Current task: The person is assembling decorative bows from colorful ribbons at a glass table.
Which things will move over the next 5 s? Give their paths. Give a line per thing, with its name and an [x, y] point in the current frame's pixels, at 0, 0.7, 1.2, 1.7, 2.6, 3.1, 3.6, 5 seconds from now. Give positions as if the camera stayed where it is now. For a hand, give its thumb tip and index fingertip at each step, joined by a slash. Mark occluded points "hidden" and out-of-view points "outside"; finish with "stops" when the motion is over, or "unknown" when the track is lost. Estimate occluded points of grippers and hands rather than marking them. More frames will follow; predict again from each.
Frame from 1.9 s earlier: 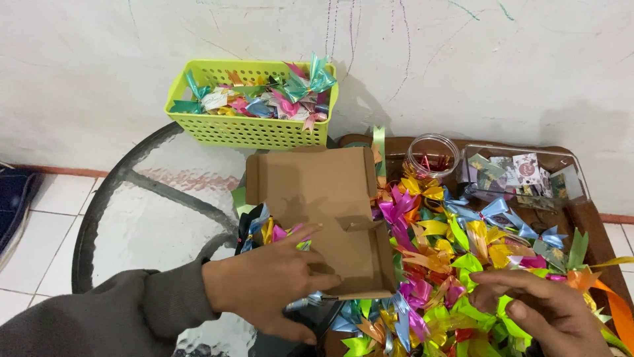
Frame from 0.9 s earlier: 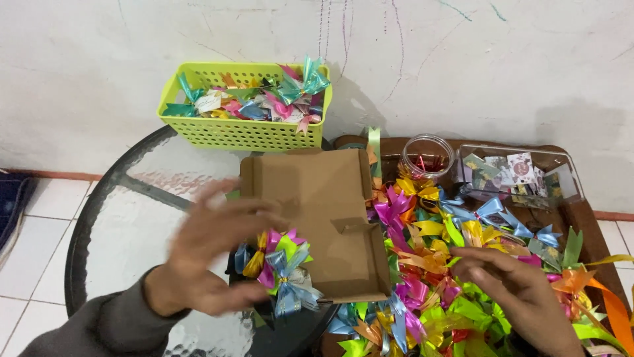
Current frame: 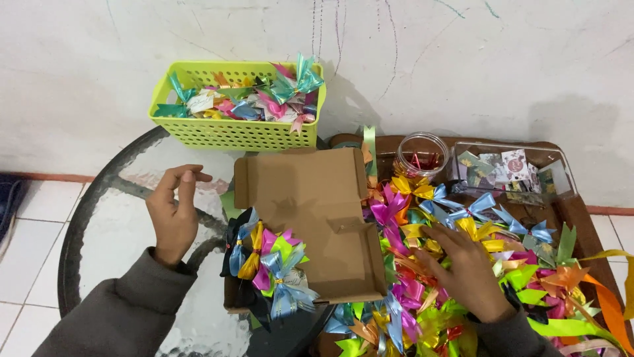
white patterned paper tag with maroon logo: [514, 164] [514, 164] [514, 164] [514, 164] [514, 164] [514, 164] [514, 164] [553, 144]
left hand: [187, 173]/[201, 170] [205, 176]/[210, 173] [209, 178]/[214, 179] [211, 179]/[217, 184] [212, 180]/[217, 183] [213, 180]/[218, 186] stops
right hand: [417, 255]/[420, 229] [419, 256]/[421, 231] [418, 256]/[420, 231] [418, 256]/[421, 231] [418, 257]/[420, 231] [419, 255]/[420, 230] [456, 250]/[464, 206] [541, 156]/[549, 154]

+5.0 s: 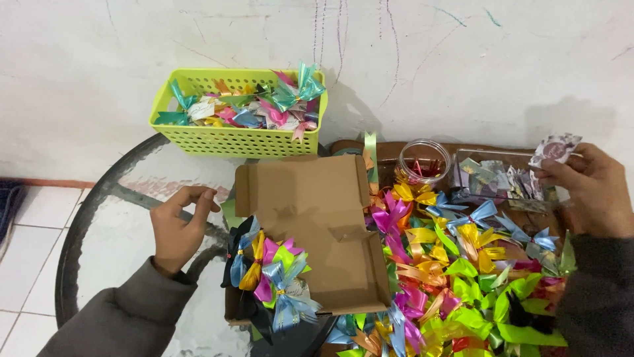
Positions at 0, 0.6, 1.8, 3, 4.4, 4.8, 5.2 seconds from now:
white patterned paper tag with maroon logo: [555, 151] [552, 172] [428, 268] [366, 230] [343, 224] [358, 227] [383, 239]
peach-orange ribbon bow: [424, 271] [424, 271] hidden hidden [467, 235] [445, 240] [422, 266]
left hand: [212, 192]/[214, 196] [210, 190]/[214, 193] [396, 351]/[415, 288] [378, 241]/[371, 219] [364, 226]/[378, 235] [374, 231]/[399, 213] [396, 273]/[410, 227]
right hand: [543, 162]/[550, 160] [546, 185]/[534, 199] [452, 274]/[455, 228] [411, 259]/[411, 223] [489, 191]/[470, 189] [497, 208]/[474, 204] [469, 227]/[441, 229]

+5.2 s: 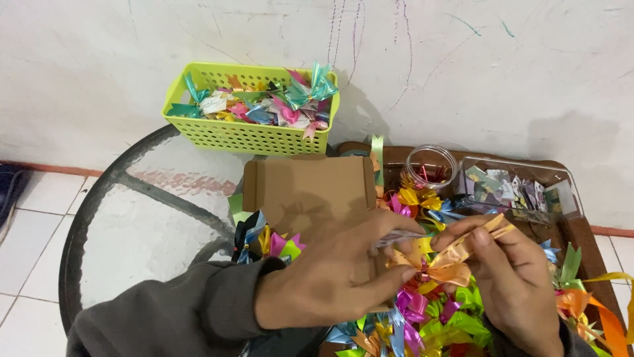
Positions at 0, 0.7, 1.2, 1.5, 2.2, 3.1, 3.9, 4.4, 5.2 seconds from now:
white patterned paper tag with maroon logo: [398, 238] [394, 242] [379, 231] [380, 237] [387, 240] [389, 241] [388, 239] [388, 231] hidden
peach-orange ribbon bow: [432, 268] [431, 253] [425, 241] [425, 244] [427, 251] [423, 248] [428, 264] [433, 243] [425, 241]
left hand: [408, 273]/[422, 228] [409, 267]/[416, 244] [408, 248]/[407, 230] [412, 258]/[410, 237] [412, 258]/[413, 240] [409, 254]/[409, 240] [412, 252]/[410, 238] [407, 240]/[421, 224] [404, 249]/[425, 238]
right hand: [477, 232]/[449, 233] [493, 245]/[443, 234] [439, 272]/[440, 261] [416, 272]/[427, 250] [421, 271]/[432, 251] [423, 272]/[419, 250] [426, 274]/[422, 253] [435, 260]/[429, 235] [429, 260]/[439, 242]

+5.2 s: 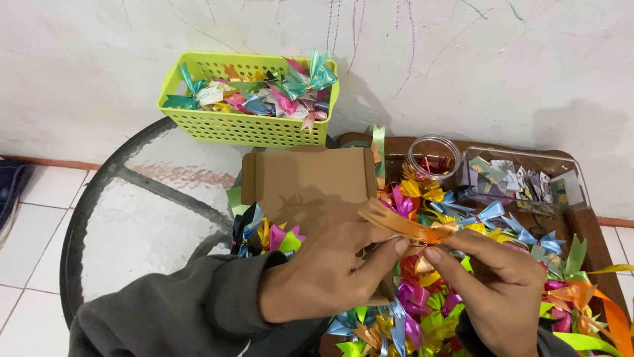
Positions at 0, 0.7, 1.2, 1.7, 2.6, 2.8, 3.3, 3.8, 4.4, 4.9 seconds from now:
peach-orange ribbon bow: [426, 236] [419, 241] [420, 244] [414, 247] [423, 256] [423, 256] [423, 256] [421, 251] [416, 255] [408, 258]
left hand: [404, 245]/[426, 233] [413, 253]/[398, 268] [414, 258]/[405, 273] [410, 255]/[422, 254] [416, 267]/[414, 273] [421, 266]/[416, 273] [421, 268]/[430, 268] [422, 266]/[428, 265] [422, 265]/[428, 266] [412, 265]/[425, 245]
right hand: [431, 255]/[441, 236] [432, 256]/[442, 239] [435, 254]/[448, 242] [426, 262]/[434, 249] [426, 264]/[421, 238] [426, 265]/[417, 236] [430, 262]/[432, 258] [434, 251]/[443, 248] [432, 257]/[442, 246] [428, 258]/[434, 250]

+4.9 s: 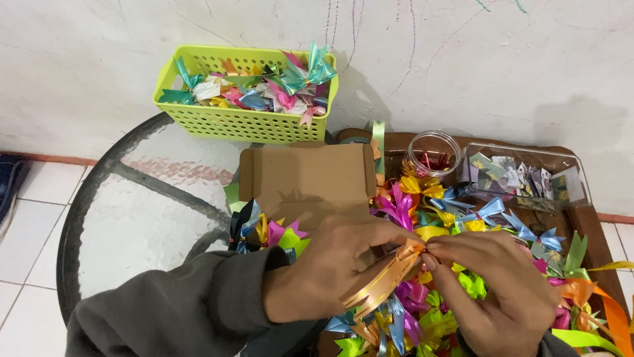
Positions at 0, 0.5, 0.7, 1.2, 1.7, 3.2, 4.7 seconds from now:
peach-orange ribbon bow: [407, 256] [405, 257] [403, 257] [397, 247] [407, 248] [422, 263] [422, 255]
left hand: [411, 264]/[425, 243] [409, 269]/[423, 241] [413, 279]/[424, 251] [410, 263]/[418, 251] [403, 243]/[420, 242] [407, 267]/[425, 241] [406, 246]/[434, 235]
right hand: [428, 255]/[434, 248] [430, 256]/[434, 249] [426, 259]/[433, 253] [427, 278]/[427, 252] [424, 261]/[424, 247] [424, 262]/[433, 244] [430, 261]/[440, 244]

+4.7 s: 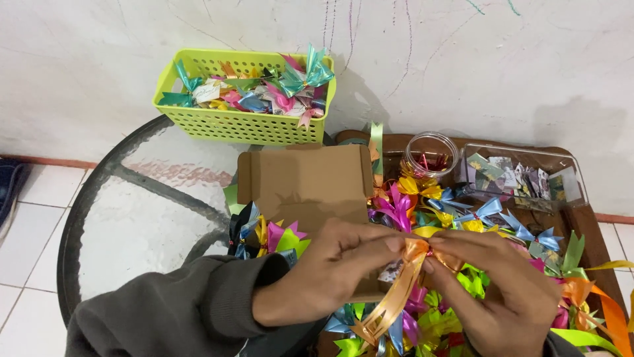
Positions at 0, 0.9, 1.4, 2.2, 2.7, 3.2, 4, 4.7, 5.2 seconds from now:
white patterned paper tag with maroon logo: [391, 271] [390, 270] [408, 275] [406, 267] [370, 205] [348, 208] hidden hidden hidden
peach-orange ribbon bow: [418, 253] [425, 258] [423, 259] [415, 251] [350, 179] [324, 188] [416, 247] [342, 219] [318, 229]
left hand: [401, 244]/[429, 233] [413, 275]/[430, 225] [410, 267]/[426, 241] [409, 249]/[406, 244] [349, 193]/[358, 166] [327, 206]/[332, 209] [390, 308]/[409, 285] [327, 241]/[329, 243] [313, 269]/[296, 279]
right hand: [426, 259]/[435, 242] [429, 267]/[433, 248] [428, 275]/[431, 256] [426, 269]/[430, 225] [433, 264]/[437, 215] [411, 277]/[414, 228] [420, 270]/[405, 260] [449, 233]/[427, 218] [456, 243]/[435, 228]

